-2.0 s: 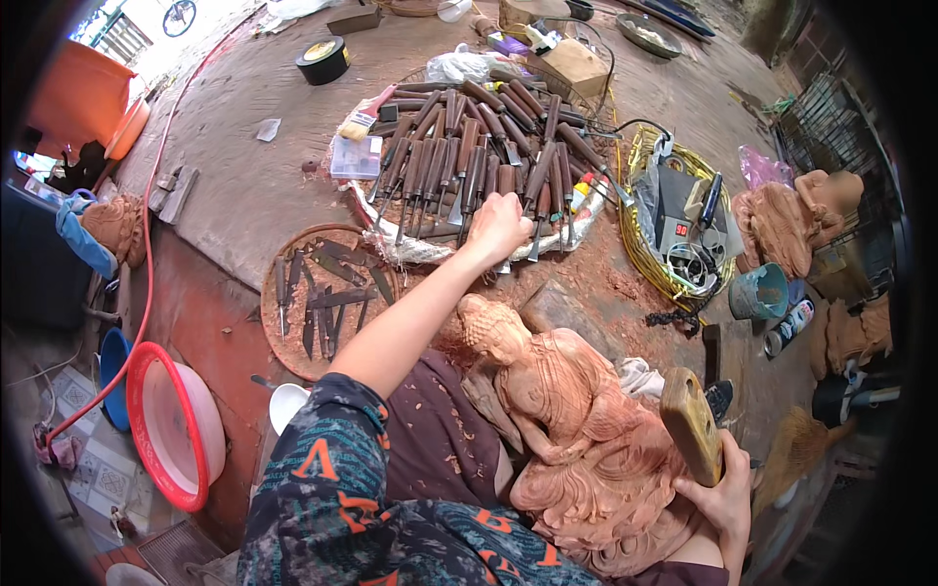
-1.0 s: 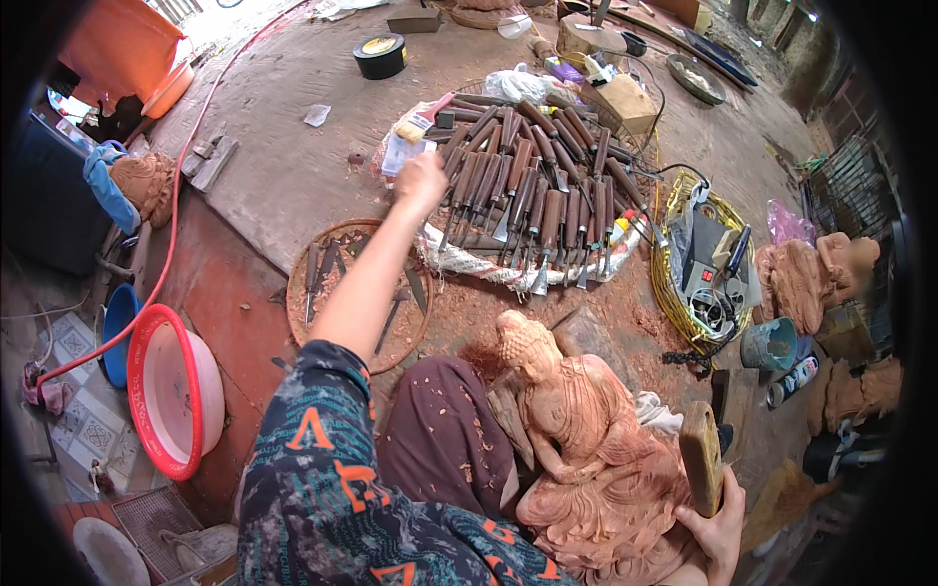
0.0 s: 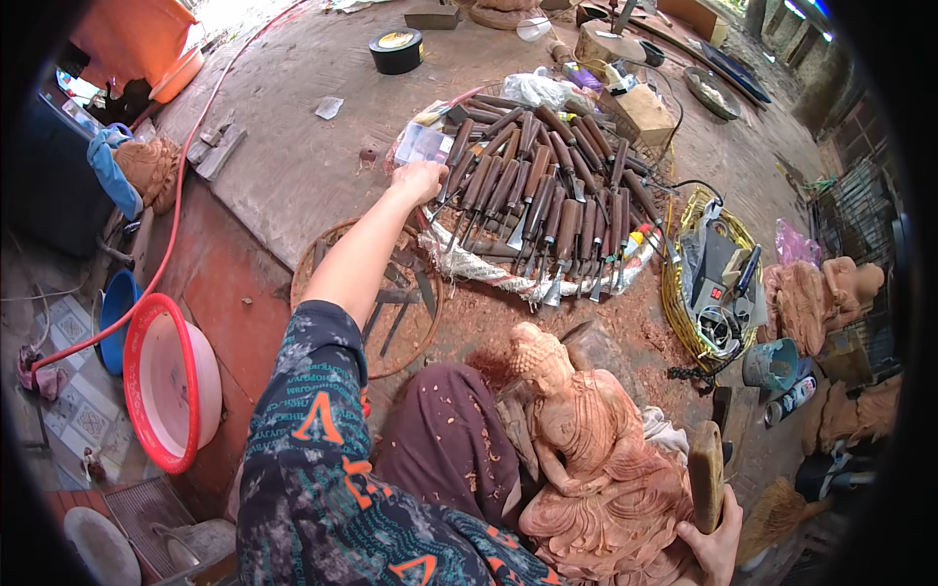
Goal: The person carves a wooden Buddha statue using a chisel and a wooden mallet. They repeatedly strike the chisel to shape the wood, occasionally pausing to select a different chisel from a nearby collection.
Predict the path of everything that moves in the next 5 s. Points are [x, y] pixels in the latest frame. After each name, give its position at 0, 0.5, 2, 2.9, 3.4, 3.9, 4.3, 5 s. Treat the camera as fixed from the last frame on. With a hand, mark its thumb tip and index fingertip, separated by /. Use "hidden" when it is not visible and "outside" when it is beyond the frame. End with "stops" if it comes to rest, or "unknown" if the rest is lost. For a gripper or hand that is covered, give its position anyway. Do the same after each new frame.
flat wooden mallet: [708, 479] [705, 479] [699, 478] [686, 483] stops
wide chisel with a thick brown handle: [564, 249] [564, 249] [564, 249] [564, 249] [564, 249] [564, 249] [557, 239] [544, 210]
left hand: [434, 187]/[443, 174] [431, 187]/[439, 172] [384, 216]/[390, 221] [425, 100]/[430, 96] [481, 138]/[483, 134] [559, 255]/[572, 236] [547, 241]/[558, 223] [542, 212]/[544, 188]
right hand: [679, 526]/[701, 487] [673, 525]/[705, 496] [668, 525]/[704, 495] stops

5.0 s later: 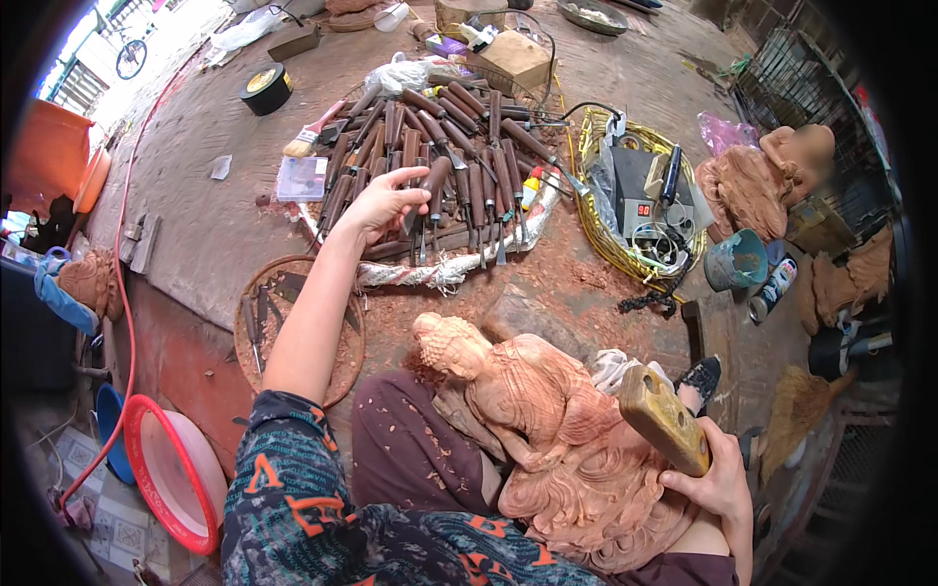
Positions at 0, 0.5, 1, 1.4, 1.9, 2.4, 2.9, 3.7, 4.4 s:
flat wooden mallet: [667, 423] [672, 421] [671, 420] [664, 425] [663, 424] [665, 421] [705, 396] [662, 553] [672, 535]
dark-handled chisel with a narrow flared blade: hidden hidden hidden hidden hidden [449, 161] [543, 348] [555, 466] [555, 464]
wide chisel with a thick brown handle: [424, 195] [480, 208] [491, 209] stops
left hand: [427, 196]/[428, 171] [485, 231]/[484, 194] [462, 186]/[458, 190] [461, 184]/[458, 188] [456, 182]/[454, 188] [463, 160]/[459, 158] [588, 360]/[578, 268] [581, 528]/[578, 518] [574, 523]/[566, 513]
right hand: [654, 479]/[682, 433] [658, 481]/[683, 428] [658, 480]/[682, 424] [652, 478]/[680, 433] [652, 479]/[681, 432] [654, 478]/[683, 430] [670, 459]/[705, 411] [687, 495]/[672, 511] [709, 488]/[671, 517]

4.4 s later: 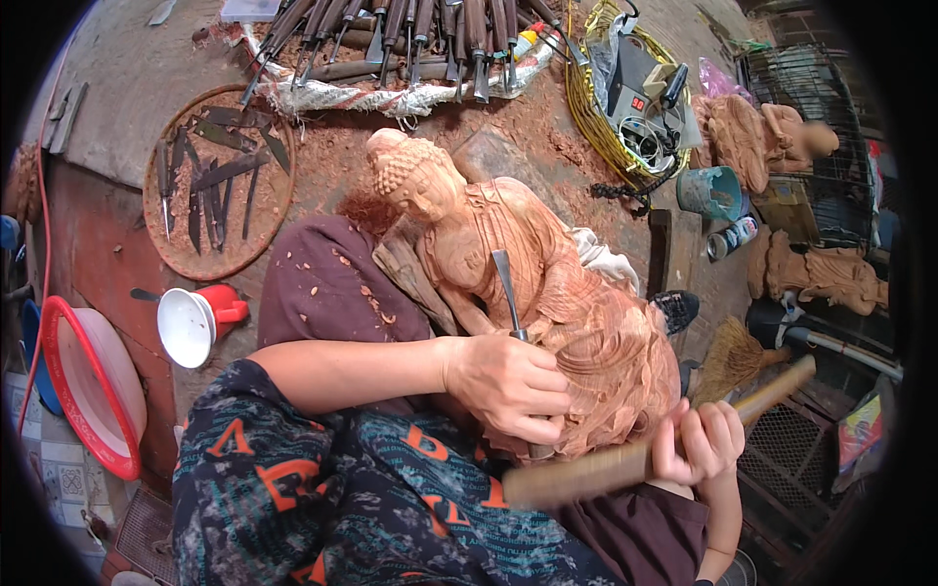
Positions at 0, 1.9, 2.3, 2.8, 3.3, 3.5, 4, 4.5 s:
flat wooden mallet: [652, 451] [646, 482] [653, 482] [658, 486] [654, 476] [654, 461] [653, 443] [651, 436]
left hand: [545, 425]/[536, 412] [556, 424]/[523, 415] [550, 419]/[528, 408] [551, 413]/[536, 405] [571, 413]/[542, 400] [568, 407]/[545, 398] [575, 405]/[544, 393] [577, 411]/[545, 393]
right hand: [689, 404]/[656, 430] [689, 411]/[658, 442] [684, 417]/[656, 441] [694, 407]/[669, 447] [684, 394]/[667, 419] [687, 396]/[670, 423] [693, 382]/[681, 407] [694, 384]/[680, 406]

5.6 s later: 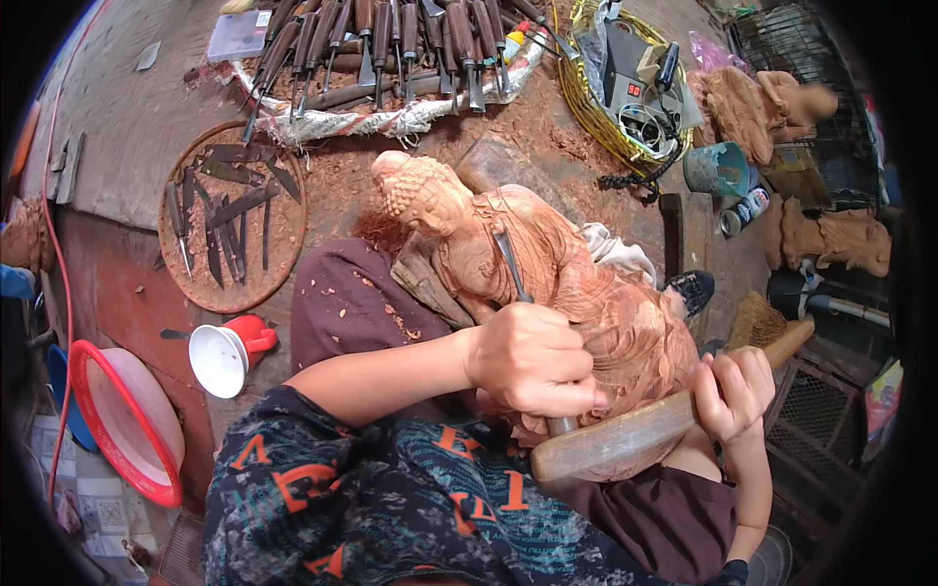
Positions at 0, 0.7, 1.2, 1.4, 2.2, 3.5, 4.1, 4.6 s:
flat wooden mallet: [671, 418] [675, 453] [674, 455] [671, 437] [685, 459] [693, 460] [689, 451] [697, 465]
dark-handled chisel with a narrow flared blade: [533, 331] [536, 356] [545, 354] [544, 348] [550, 351] [557, 339] stops
left hand: [593, 395]/[562, 385] [599, 426]/[557, 417] [596, 416]/[563, 412] [596, 410]/[569, 407] [602, 415]/[574, 410] [611, 404]/[586, 397] [615, 408]/[596, 402] [614, 395]/[599, 390]
right hand: [705, 364]/[699, 380] [700, 378]/[694, 402] [706, 380]/[682, 408] [705, 381]/[684, 406] [709, 379]/[693, 408] [707, 376]/[701, 397] [703, 376]/[704, 389] [708, 385]/[715, 405]

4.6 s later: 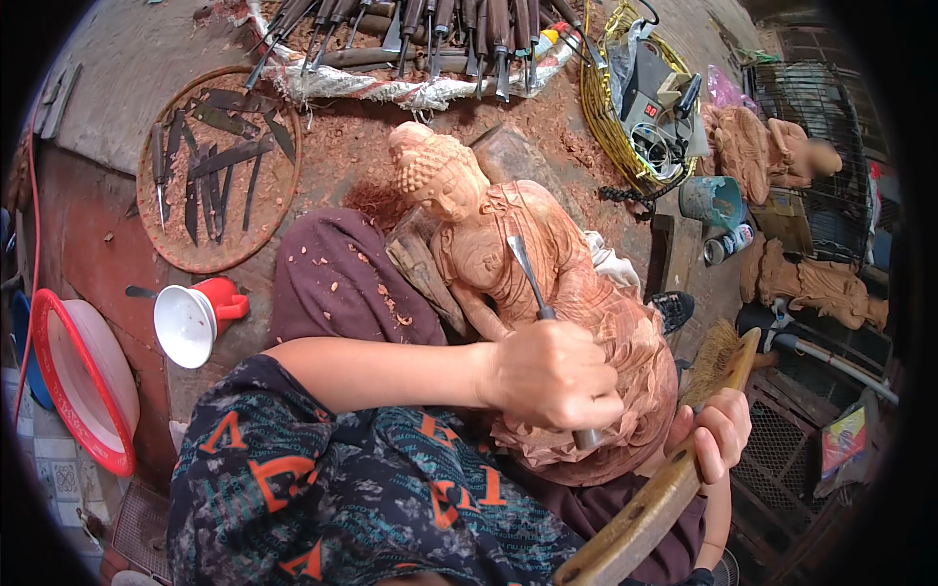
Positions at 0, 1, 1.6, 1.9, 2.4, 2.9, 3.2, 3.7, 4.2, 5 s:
flat wooden mallet: [673, 476] [679, 477] [675, 470] [665, 475] [667, 467] [668, 472] [653, 434] [659, 430] [662, 412] [714, 450]
dark-handled chisel with a narrow flared blade: [555, 337] [555, 331] [554, 357] [546, 347] [542, 341] [541, 334] [542, 327] [555, 327] [553, 316] [576, 305]
left hand: [601, 402]/[588, 396] [613, 402]/[578, 393] [595, 433]/[565, 423] [592, 419]/[563, 411] [594, 416]/[562, 406] [599, 418]/[565, 403] [603, 414]/[573, 396] [606, 409]/[583, 390] [610, 396]/[593, 381] [657, 381]/[637, 360]
right hand: [686, 401]/[696, 421] [689, 384]/[700, 394] [683, 387]/[700, 397] [673, 400]/[681, 421] [685, 391]/[685, 407] [684, 396]/[700, 412] [676, 390]/[687, 392] [684, 384]/[694, 391] [687, 367]/[698, 372] [703, 371]/[731, 379]

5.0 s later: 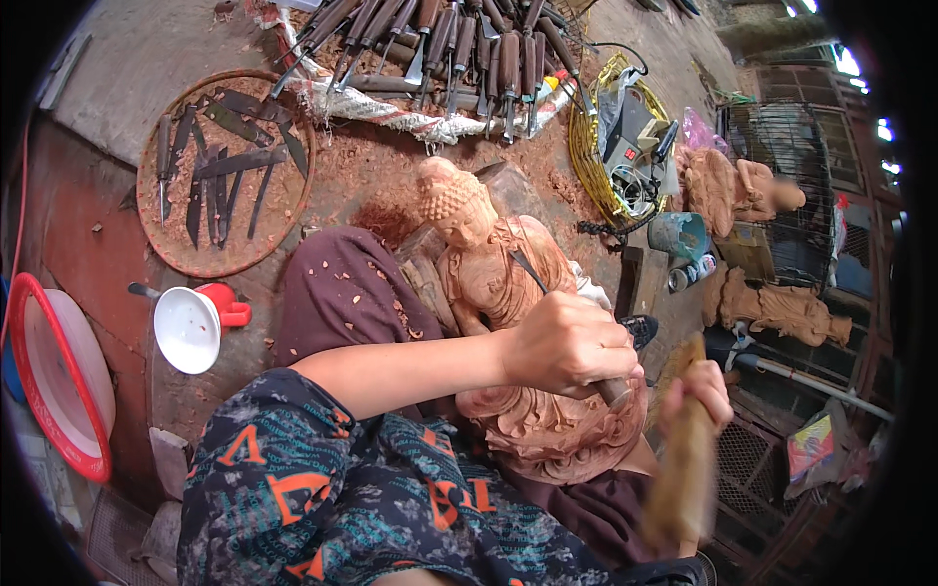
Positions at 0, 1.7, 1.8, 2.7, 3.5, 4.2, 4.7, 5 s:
flat wooden mallet: [684, 447] [687, 354] [697, 367] [654, 457] [651, 463] [645, 432] [649, 412] [672, 429]
dark-handled chisel with a narrow flared blade: [569, 325] [586, 288] [589, 288] [539, 349] [541, 343] [557, 334] [562, 320] [562, 340]
left hand: [636, 388]/[619, 371] [643, 332]/[666, 304] [642, 331]/[665, 303] [572, 411]/[585, 391] [570, 416]/[582, 385] [586, 402]/[607, 368] [618, 378]/[627, 352] [598, 396]/[618, 376]
right hand: [672, 382]/[697, 387] [658, 377]/[679, 356] [655, 378]/[676, 356] [649, 386]/[668, 395] [648, 390]/[666, 398] [651, 382]/[668, 386] [648, 373]/[666, 367] [650, 377]/[673, 372]

